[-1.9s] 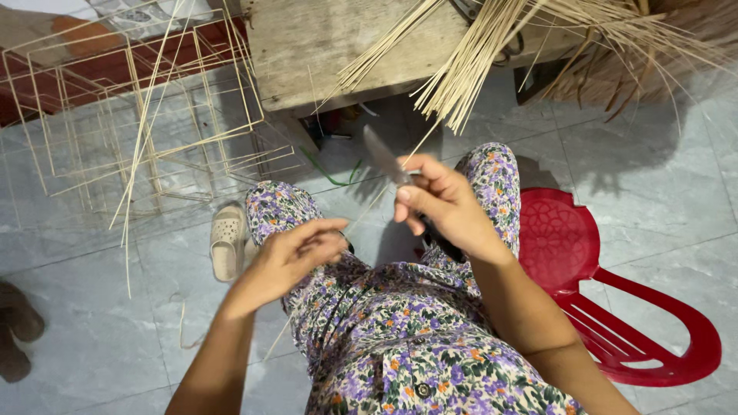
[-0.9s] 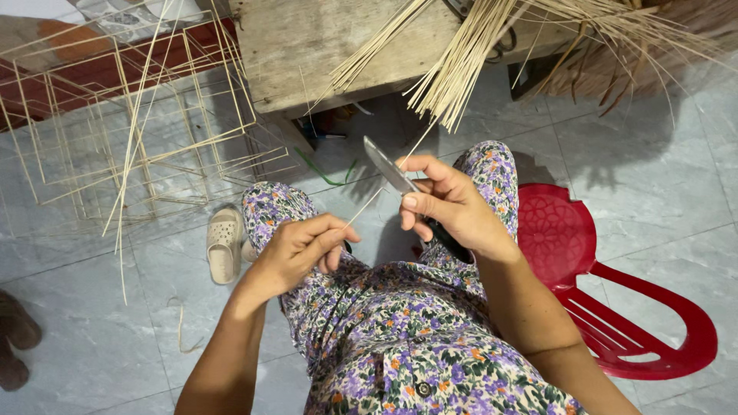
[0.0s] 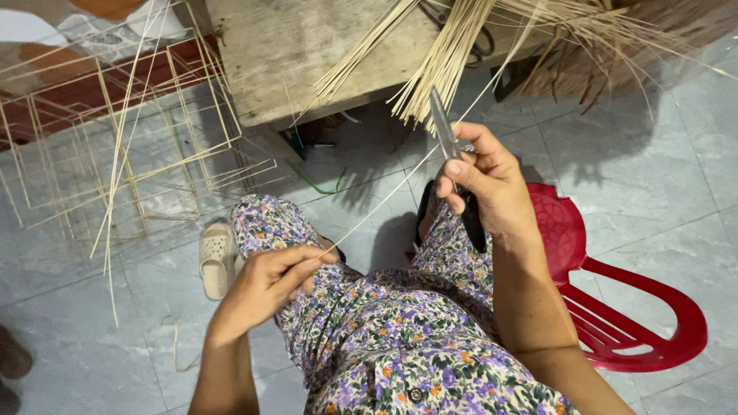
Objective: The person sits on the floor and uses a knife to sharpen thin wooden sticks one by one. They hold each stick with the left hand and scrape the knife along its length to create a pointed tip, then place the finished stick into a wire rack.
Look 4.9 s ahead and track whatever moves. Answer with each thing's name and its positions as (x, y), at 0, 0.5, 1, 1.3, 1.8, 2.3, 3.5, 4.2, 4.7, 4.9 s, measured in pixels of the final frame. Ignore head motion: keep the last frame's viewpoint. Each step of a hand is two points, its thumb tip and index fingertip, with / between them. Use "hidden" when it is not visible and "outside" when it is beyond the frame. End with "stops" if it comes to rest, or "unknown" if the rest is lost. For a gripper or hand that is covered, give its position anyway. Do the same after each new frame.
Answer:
black-handled knife: (457, 168) (462, 167) (505, 145) (501, 147) (424, 188) (412, 202) (417, 201) (406, 191) (380, 175) (375, 158)
thin bamboo stick: (421, 165) (424, 160) (394, 191) (302, 192) (112, 206) (141, 146) hidden hidden hidden hidden
thin bamboo stick: hidden hidden hidden hidden hidden hidden (406, 2) (352, 92) (349, 137) (348, 134)
left hand: (314, 264)/(330, 258) (303, 265)/(320, 256) (271, 283)/(289, 275) (228, 288)/(247, 273) (130, 154)/(127, 139) (157, 119)/(149, 107) (345, 84)/(340, 80) (289, 205)/(293, 195) (282, 247)/(290, 234) (271, 270)/(279, 258)
right hand: (451, 162)/(445, 130) (456, 159)/(453, 128) (505, 137)/(508, 104) (493, 131)/(498, 102) (414, 178)/(402, 150) (396, 197)/(387, 173) (399, 191)/(388, 174) (396, 175)/(382, 155) (368, 156)/(352, 134) (363, 136)/(348, 118)

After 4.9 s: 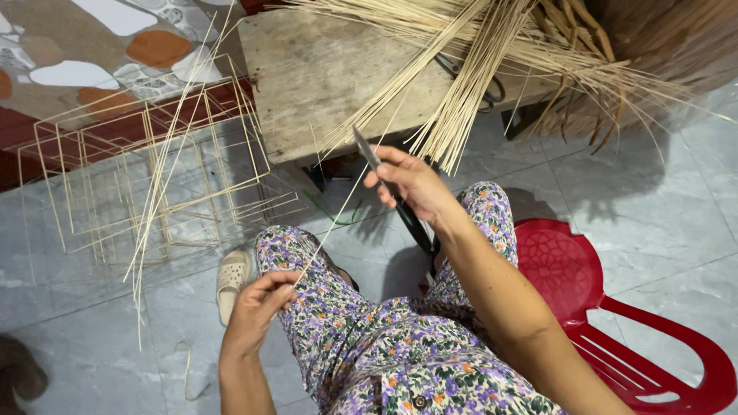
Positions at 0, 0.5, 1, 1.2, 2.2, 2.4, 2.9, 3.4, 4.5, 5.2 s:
black-handled knife: (391, 189) (386, 220) (410, 220) (440, 209) (476, 191) (496, 184) (401, 230) (418, 221) (408, 228) (423, 217)
thin bamboo stick: (367, 167) (377, 188) (405, 183) (412, 190) (364, 231) (361, 226) (414, 185) (432, 175) (409, 189) (417, 180)
left hand: (289, 291)/(297, 281) (301, 253)/(305, 231) (337, 248)/(347, 239) (315, 269)/(325, 259) (312, 276)/(322, 265) (306, 275)/(317, 266) (358, 233)/(365, 221) (349, 232)/(359, 226) (369, 223)/(374, 219) (366, 222)/(372, 217)
right hand: (381, 170)/(368, 153) (380, 210)/(365, 191) (406, 211)/(395, 190) (433, 195)/(422, 174) (477, 177)/(470, 155) (499, 164)/(495, 140) (401, 222)/(385, 196) (414, 213)/(401, 191) (406, 221)/(391, 195) (415, 213)/(402, 187)

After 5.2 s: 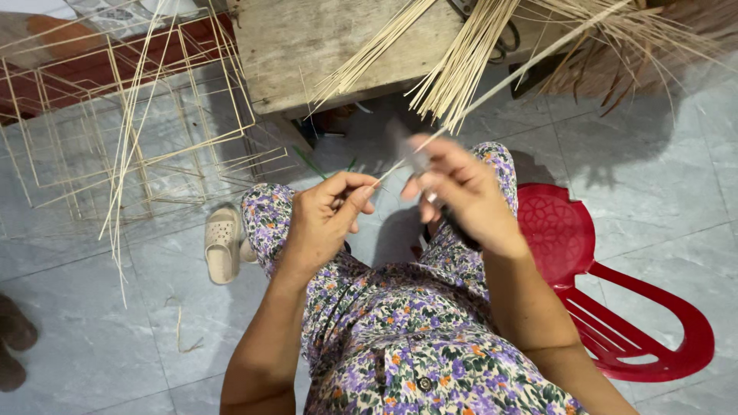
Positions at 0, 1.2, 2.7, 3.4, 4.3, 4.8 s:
black-handled knife: (431, 184) (415, 197) (409, 199) (439, 180) (432, 186) (426, 189)
thin bamboo stick: (427, 143) (423, 145) (403, 157) (419, 159) (417, 153) (412, 156)
left hand: (369, 189)/(375, 183) (372, 191)/(377, 184) (364, 202)/(373, 194) (321, 239)/(327, 225) (327, 216)/(336, 204) (362, 200)/(370, 190)
right hand: (423, 180)/(409, 151) (409, 192)/(393, 161) (403, 192)/(386, 165) (435, 168)/(421, 144) (425, 173)/(412, 147) (419, 179)/(405, 154)

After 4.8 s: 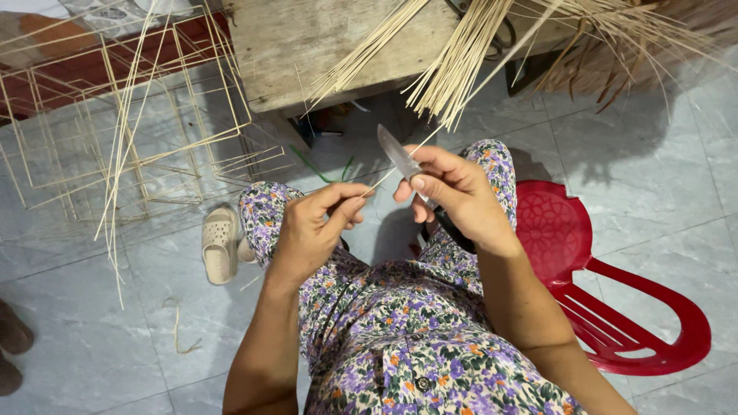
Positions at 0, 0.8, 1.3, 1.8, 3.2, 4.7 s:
black-handled knife: (423, 189) (433, 183) (416, 193) (431, 184) (471, 165) (428, 185)
thin bamboo stick: (409, 156) (427, 144) (415, 148) (420, 146) (371, 174) (358, 162)
left hand: (360, 200)/(368, 190) (360, 194)/(365, 188) (372, 189)/(376, 181) (352, 197)/(358, 192) (328, 203)/(335, 193) (280, 195)/(285, 186)
right hand: (417, 179)/(402, 154) (428, 171)/(415, 146) (409, 182)/(395, 157) (425, 172)/(411, 140) (470, 151)/(460, 105) (421, 165)/(408, 130)

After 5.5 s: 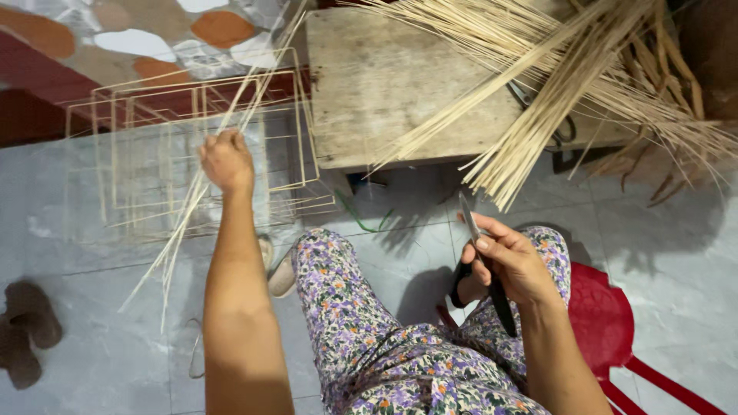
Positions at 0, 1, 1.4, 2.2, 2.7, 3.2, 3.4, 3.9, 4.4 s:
black-handled knife: (485, 263) (486, 259) (486, 260) (476, 261) (477, 260) (499, 210) (499, 212) (487, 231) (473, 255)
thin bamboo stick: hidden (508, 62) (513, 59) (479, 49) (495, 32) (418, 165) (429, 177) (474, 218) (451, 229)
left hand: (239, 136)/(234, 130) (432, 126)/(430, 123) (432, 111)/(429, 109) (410, 91)/(409, 84) (404, 100)/(402, 98) (373, 218)/(379, 210) (399, 228)/(405, 217) (429, 246)/(434, 239) (408, 262)/(414, 251)
right hand: (481, 239)/(464, 217) (482, 238)/(465, 223) (482, 237)/(464, 222) (474, 241)/(456, 224) (473, 233)/(455, 220) (501, 204)/(489, 192) (500, 205)/(479, 185) (502, 178)/(490, 156) (465, 235)/(448, 208)

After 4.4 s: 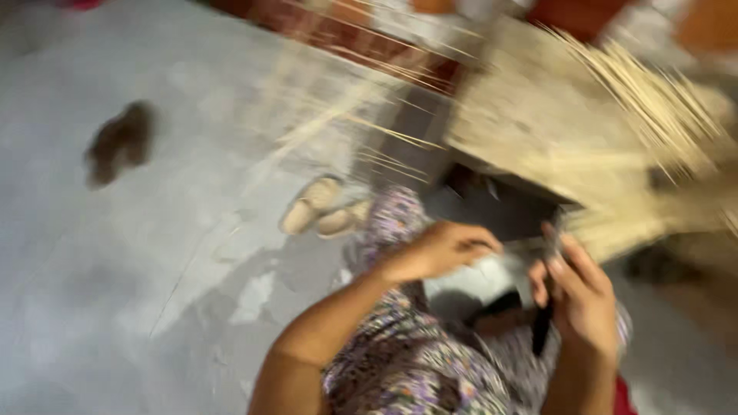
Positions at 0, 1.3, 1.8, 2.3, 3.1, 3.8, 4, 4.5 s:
black-handled knife: (549, 282) (648, 322) (674, 332) (665, 351) (568, 287) (574, 287) (579, 287) (598, 292)
thin bamboo stick: (548, 247) (573, 270) (547, 271) (546, 237) (589, 254) (589, 252) (585, 250) (601, 257)
left hand: (488, 254)/(497, 249) (464, 255)/(473, 255) (468, 260)/(477, 259) (483, 241)/(492, 242) (510, 254)/(513, 255) (520, 255)/(531, 249) (510, 250)/(516, 250) (511, 253)/(517, 252)
right hand: (555, 260)/(547, 231) (661, 303)/(664, 278) (691, 317)/(701, 292) (685, 314)/(703, 280) (572, 273)/(566, 249) (577, 271)/(575, 241) (584, 272)/(584, 243) (606, 276)/(603, 253)

